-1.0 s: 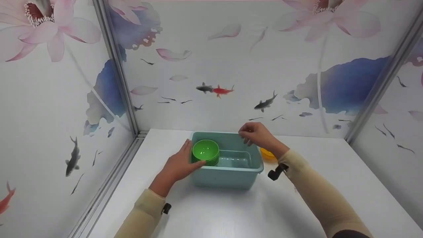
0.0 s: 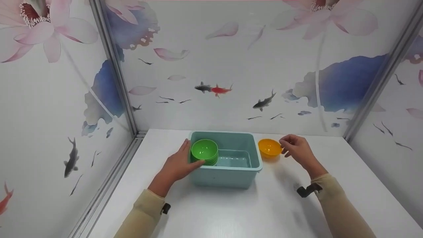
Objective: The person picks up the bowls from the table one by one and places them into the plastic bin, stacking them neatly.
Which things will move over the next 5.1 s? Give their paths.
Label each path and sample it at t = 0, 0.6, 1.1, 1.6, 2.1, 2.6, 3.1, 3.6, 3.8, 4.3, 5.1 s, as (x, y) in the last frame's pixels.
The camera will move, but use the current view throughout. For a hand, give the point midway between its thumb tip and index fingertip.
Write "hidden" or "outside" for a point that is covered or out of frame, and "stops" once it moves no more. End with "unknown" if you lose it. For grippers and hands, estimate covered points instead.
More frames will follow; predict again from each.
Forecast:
orange plastic bowl: (269, 149) (269, 149) (269, 149) (269, 149) (269, 148) (270, 149) (271, 149) (271, 139) (269, 138) (264, 136) (243, 135)
right hand: (281, 142) (284, 145) (287, 146) (286, 146) (282, 146) (282, 147) (281, 144) (281, 134) (280, 132) (273, 129) (251, 129)

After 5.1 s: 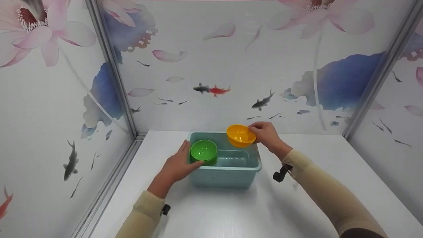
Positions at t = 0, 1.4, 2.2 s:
orange plastic bowl: (241, 136) (209, 137) (207, 142)
right hand: (249, 129) (220, 131) (217, 135)

